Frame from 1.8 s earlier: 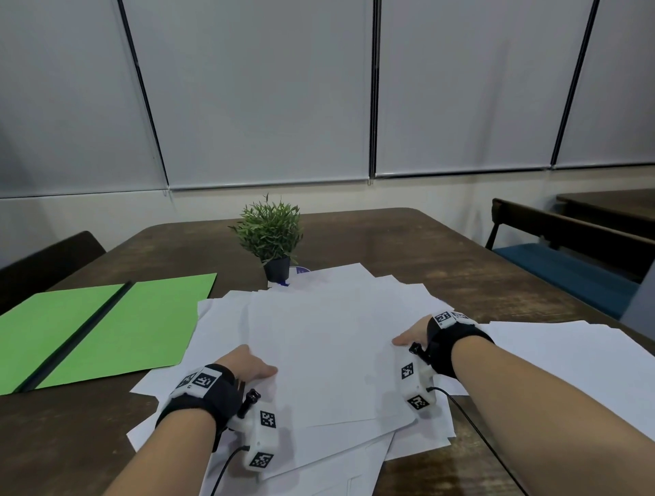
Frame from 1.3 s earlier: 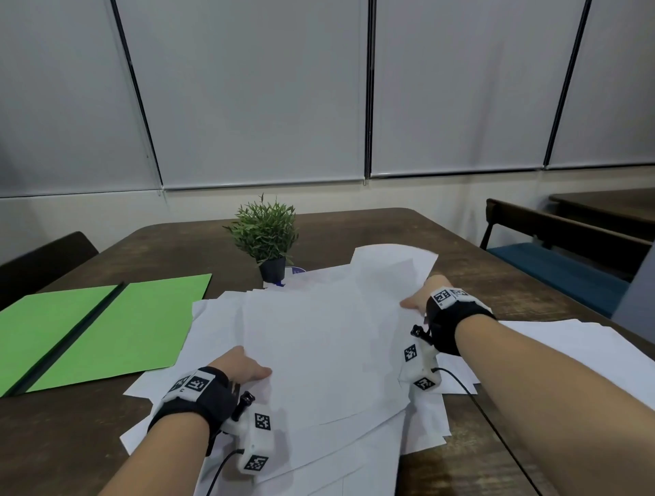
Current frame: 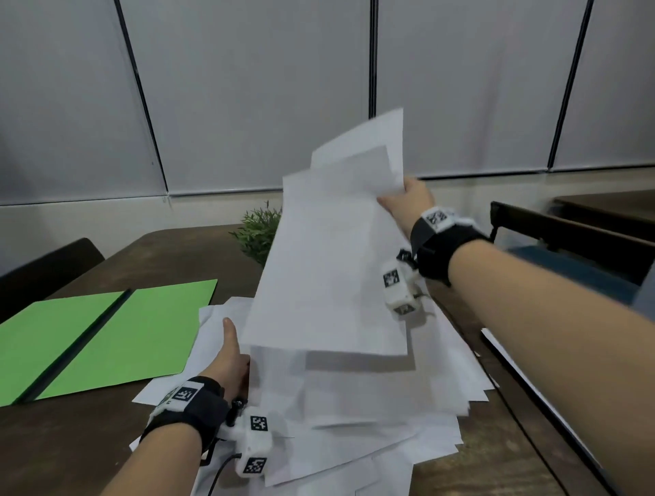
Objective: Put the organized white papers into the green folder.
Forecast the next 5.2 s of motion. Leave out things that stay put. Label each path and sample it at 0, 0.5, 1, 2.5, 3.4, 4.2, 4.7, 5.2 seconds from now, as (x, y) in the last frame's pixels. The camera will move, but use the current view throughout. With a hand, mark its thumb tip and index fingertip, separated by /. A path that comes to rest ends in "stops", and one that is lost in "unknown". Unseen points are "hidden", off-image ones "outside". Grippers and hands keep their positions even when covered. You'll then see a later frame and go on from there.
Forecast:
stack of white papers: (532, 389) (532, 389) (532, 389) (532, 389) (532, 389) outside outside outside
bunch of loose white sheets: (333, 256) (323, 358) (335, 316) (310, 268) (336, 273) hidden hidden hidden
left hand: (242, 324)/(273, 371) (282, 330)/(271, 365) (291, 341)/(288, 313) (266, 270)/(262, 262) (295, 286)/(296, 278) (624, 432)/(592, 423) (586, 422)/(546, 404) (572, 422)/(556, 414)
right hand: (377, 199)/(381, 189) (379, 324)/(377, 312) (358, 316)/(378, 309) (344, 258)/(349, 239) (371, 282)/(382, 272) outside outside outside

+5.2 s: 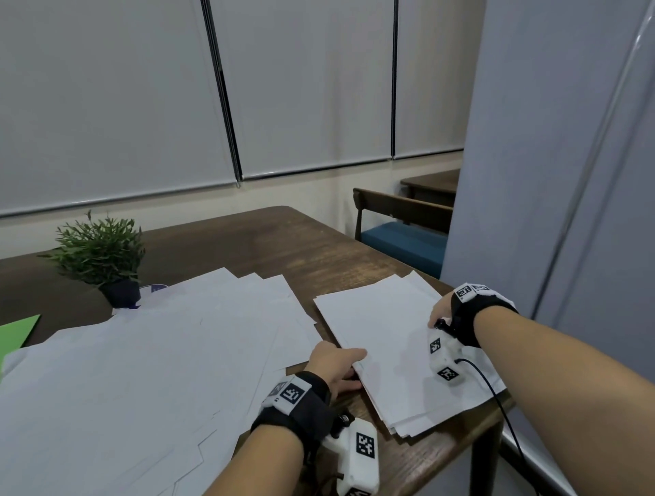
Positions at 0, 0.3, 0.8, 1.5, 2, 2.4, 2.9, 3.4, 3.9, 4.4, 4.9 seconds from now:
stack of white papers: (399, 348) (386, 318) (339, 225) (330, 223) (325, 237) (325, 244) (327, 241) (329, 246) (330, 240) (330, 253) (401, 327)
left hand: (366, 354)/(358, 352) (360, 332)/(352, 342) (288, 244)/(286, 239) (286, 233)/(280, 216) (280, 235)/(279, 220) (289, 258)/(277, 252) (296, 233)/(256, 197) (294, 196)/(287, 165) (288, 238)/(280, 222) (296, 283)/(290, 275) (374, 346)/(361, 346)
right hand: (433, 323)/(443, 324) (414, 300)/(420, 295) (377, 245)/(380, 232) (355, 226)/(360, 210) (358, 219)/(364, 197) (355, 231)/(367, 215) (356, 189)/(378, 127) (360, 187)/(366, 154) (359, 217)/(369, 201) (365, 261)/(375, 253) (423, 310)/(441, 307)

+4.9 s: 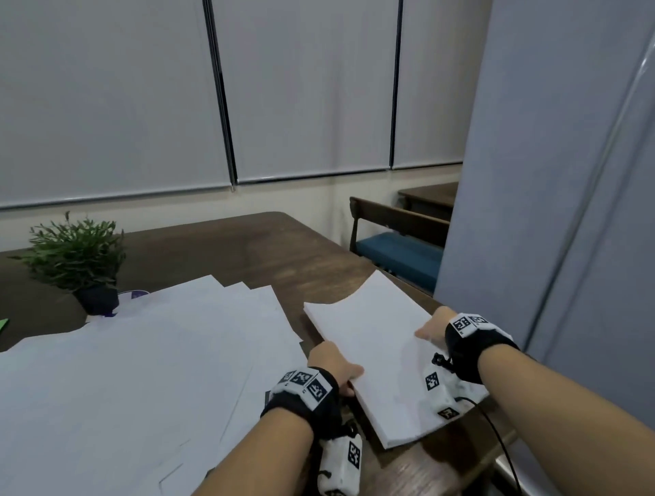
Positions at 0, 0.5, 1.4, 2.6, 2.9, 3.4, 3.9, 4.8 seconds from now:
stack of white papers: (391, 353) (328, 360) stops
bunch of loose white sheets: hidden hidden (77, 426) (36, 421) outside (145, 363) (172, 406) (172, 406)
left hand: (362, 370)/(348, 369) (233, 338)/(212, 351) (75, 444)/outside outside outside (77, 363)/(74, 348) (45, 423)/(1, 431) (41, 442)/outside
right hand: (415, 332)/(435, 329) (306, 316)/(325, 314) (192, 377)/(220, 368) (228, 362)/(255, 350) (231, 362)/(259, 341) (254, 313)/(254, 349) (240, 367)/(260, 351) (234, 360)/(254, 350)

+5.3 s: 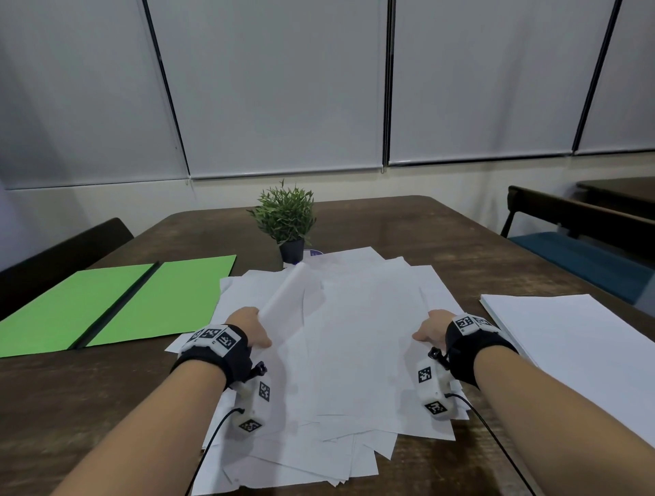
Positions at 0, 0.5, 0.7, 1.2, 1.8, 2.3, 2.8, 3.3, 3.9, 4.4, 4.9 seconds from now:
bunch of loose white sheets: (363, 346) (363, 346) (363, 346) (363, 346) (364, 348) (347, 304) (331, 215) (325, 230) (323, 209) (316, 228) (317, 216)
left hand: (268, 343)/(258, 325) (283, 321)/(246, 305) (267, 316)/(232, 285) (283, 206)/(268, 184) (326, 338)/(305, 341) (314, 280)/(294, 294) (284, 197)/(241, 159) (289, 206)/(274, 193) (276, 180)/(263, 162) (274, 204)/(272, 198) (283, 184)/(262, 177)
right hand: (417, 319)/(429, 324) (418, 324)/(424, 327) (414, 317)/(423, 323) (419, 331)/(426, 320) (400, 299)/(407, 325) (390, 290)/(382, 268) (371, 225)/(376, 207) (366, 232)/(369, 216) (365, 203)/(368, 189) (362, 207)/(367, 195) (347, 199)/(364, 180)

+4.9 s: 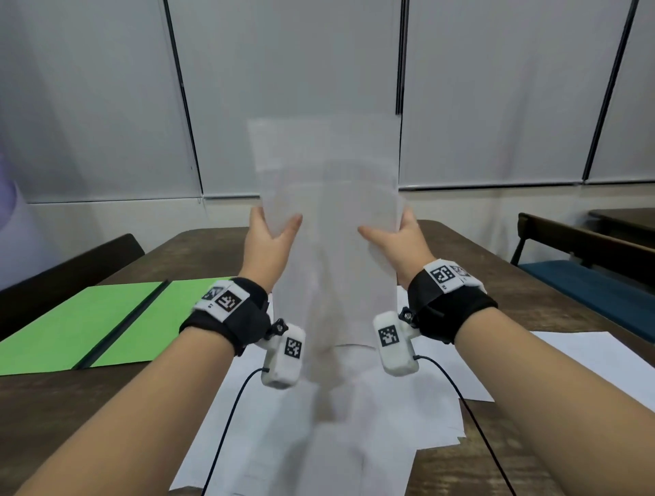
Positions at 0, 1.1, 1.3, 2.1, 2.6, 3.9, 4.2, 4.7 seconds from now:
bunch of loose white sheets: (330, 245) (332, 226) (327, 282) (392, 364) (390, 366) (388, 368) stops
left hand: (297, 213)/(277, 206) (288, 229)/(292, 217) (293, 260)/(275, 248) (291, 371)/(246, 363) (260, 354)/(247, 349) (327, 351)/(322, 360) (288, 374)/(249, 361) (269, 360)/(253, 353)
right hand: (359, 229)/(377, 210) (361, 237)/(354, 211) (353, 267)/(366, 249) (434, 359)/(449, 347) (429, 362)/(449, 352) (431, 374)/(445, 361) stops

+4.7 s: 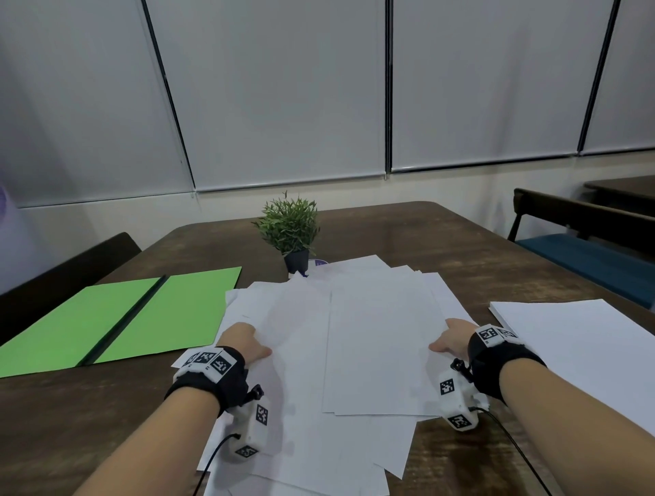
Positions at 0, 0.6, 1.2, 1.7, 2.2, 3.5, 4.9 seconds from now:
bunch of loose white sheets: (383, 346) (383, 346) (389, 349) (382, 349) (382, 349) (382, 349) (370, 335)
left hand: (269, 346)/(253, 341) (265, 230)/(250, 224) (339, 334)/(333, 322) (290, 353)/(256, 349) (273, 361)/(239, 355) (245, 321)/(242, 315) (332, 325)/(309, 338)
right hand: (431, 347)/(444, 334) (432, 340)/(441, 337) (418, 321)/(430, 335) (433, 346)/(445, 332) (427, 347)/(440, 338) (430, 343)/(446, 332) (424, 331)/(415, 307)

